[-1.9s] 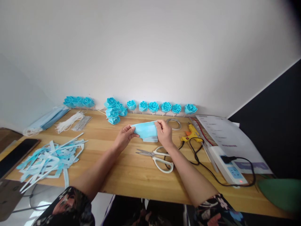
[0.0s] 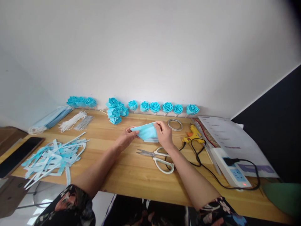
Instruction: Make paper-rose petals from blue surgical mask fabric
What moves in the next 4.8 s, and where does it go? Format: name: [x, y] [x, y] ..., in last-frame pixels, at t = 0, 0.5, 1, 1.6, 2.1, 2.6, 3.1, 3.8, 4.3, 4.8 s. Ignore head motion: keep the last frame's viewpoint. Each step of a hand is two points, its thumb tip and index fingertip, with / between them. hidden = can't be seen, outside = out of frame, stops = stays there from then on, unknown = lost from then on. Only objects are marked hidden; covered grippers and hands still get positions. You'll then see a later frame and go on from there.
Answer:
blue surgical mask fabric sheet: [146, 131] [146, 131] [143, 134] [142, 136] [142, 136] [141, 135] [142, 135] [147, 129] stops
right hand: [155, 124]/[153, 125] [155, 124]/[153, 125] [148, 128]/[147, 130] [147, 129]/[146, 130] [148, 127]/[146, 129] [145, 128]/[147, 132] [147, 127]/[147, 131] [157, 122]/[157, 124] stops

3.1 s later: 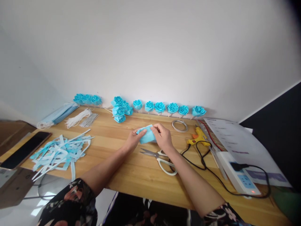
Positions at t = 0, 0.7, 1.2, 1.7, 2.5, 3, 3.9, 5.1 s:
blue surgical mask fabric sheet: [147, 135] [152, 129] [152, 129] [152, 128] [152, 128] [151, 130] [152, 130] [147, 136]
left hand: [146, 130]/[147, 132] [143, 128]/[143, 130] [143, 127]/[144, 129] [146, 131]/[145, 128] [148, 137]/[149, 128] [141, 127]/[141, 132] [143, 128]/[141, 130] [148, 134]/[148, 130]
right hand: [152, 127]/[152, 131] [163, 122]/[162, 124] [163, 122]/[162, 123] [163, 122]/[162, 124] [164, 122]/[163, 123] [163, 123]/[162, 124] [163, 123]/[162, 124] [153, 128]/[152, 130]

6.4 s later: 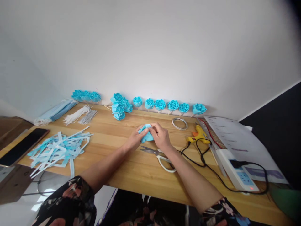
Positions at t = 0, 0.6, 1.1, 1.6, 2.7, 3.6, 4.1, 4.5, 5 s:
blue surgical mask fabric sheet: [146, 133] [151, 128] [151, 128] [152, 127] [151, 127] [142, 129] [139, 127] [138, 128] [140, 130]
left hand: [148, 129]/[150, 129] [143, 124]/[141, 126] [144, 126]/[143, 122] [144, 126]/[140, 131] [142, 125]/[142, 128] [141, 124]/[142, 126] [135, 121]/[136, 124] [134, 120]/[135, 124] [138, 123]/[138, 126]
right hand: [149, 128]/[148, 128] [160, 121]/[161, 125] [161, 121]/[162, 125] [161, 121]/[162, 124] [161, 120]/[161, 125] [144, 132]/[146, 132] [139, 141]/[145, 143] [142, 133]/[146, 139] [147, 128]/[148, 132]

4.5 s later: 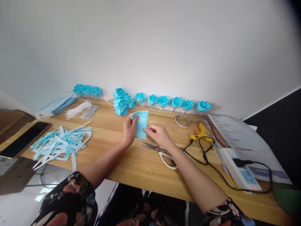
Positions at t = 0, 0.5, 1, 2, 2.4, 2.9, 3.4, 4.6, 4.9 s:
blue surgical mask fabric sheet: [141, 124] [143, 126] [141, 127] [138, 124] [138, 124] [138, 124] [139, 124] [146, 133] [146, 133]
small pale square of mask fabric: [160, 132] [160, 132] [160, 132] [157, 131] [157, 132] [160, 126] [158, 129] [159, 133] [159, 133]
left hand: [137, 116]/[137, 120] [141, 119]/[141, 122] [142, 119]/[141, 123] [139, 116]/[138, 118] [139, 116]/[138, 118] [139, 116]/[138, 118] [139, 116]/[138, 118] [150, 126]/[150, 124] [150, 125]/[149, 125]
right hand: [144, 129]/[149, 135] [149, 124]/[151, 129] [161, 118]/[159, 121] [158, 130]/[157, 127] [160, 128]/[160, 129] [165, 124]/[163, 125] [163, 125]/[161, 127] [153, 122]/[154, 125] [158, 118]/[157, 122]

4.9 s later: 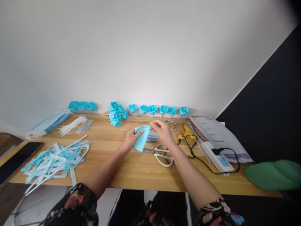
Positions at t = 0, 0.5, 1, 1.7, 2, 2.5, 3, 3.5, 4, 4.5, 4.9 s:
blue surgical mask fabric sheet: [142, 137] [139, 136] [142, 139] [146, 130] [145, 129] [147, 128] [147, 128] [146, 124] [147, 123] [147, 123] [146, 125]
left hand: [144, 131]/[143, 131] [142, 129]/[141, 129] [146, 132]/[145, 132] [139, 127]/[136, 129] [137, 126]/[136, 128] [137, 125]/[137, 127] [137, 125]/[137, 125] [137, 126]/[137, 126] stops
right hand: [150, 124]/[150, 127] [144, 132]/[145, 137] [139, 125]/[141, 129] [153, 121]/[153, 125] [153, 122]/[153, 125] [155, 121]/[154, 123] [154, 121]/[154, 124] [156, 120]/[151, 120] [153, 121]/[150, 122] stops

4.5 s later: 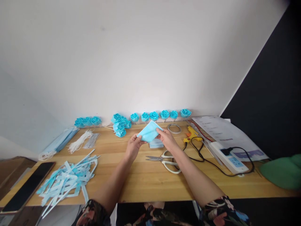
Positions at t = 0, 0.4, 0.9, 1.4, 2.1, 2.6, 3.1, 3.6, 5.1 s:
blue surgical mask fabric sheet: [150, 131] [149, 133] [151, 134] [151, 135] [151, 135] [151, 135] [153, 136] [152, 138] [147, 136]
left hand: [142, 136]/[142, 136] [142, 136]/[142, 137] [143, 136]/[143, 138] [144, 136]/[143, 138] [144, 137]/[142, 138] [143, 136]/[142, 139] [145, 139]/[144, 141] [146, 138]/[142, 130] [143, 129]/[143, 131]
right hand: [156, 128]/[153, 130] [156, 128]/[154, 130] [157, 128]/[154, 128] [158, 127]/[156, 130] [157, 127]/[156, 129] [158, 127]/[156, 129] [159, 126]/[157, 129] [155, 131]/[151, 131] [149, 133]/[150, 136]

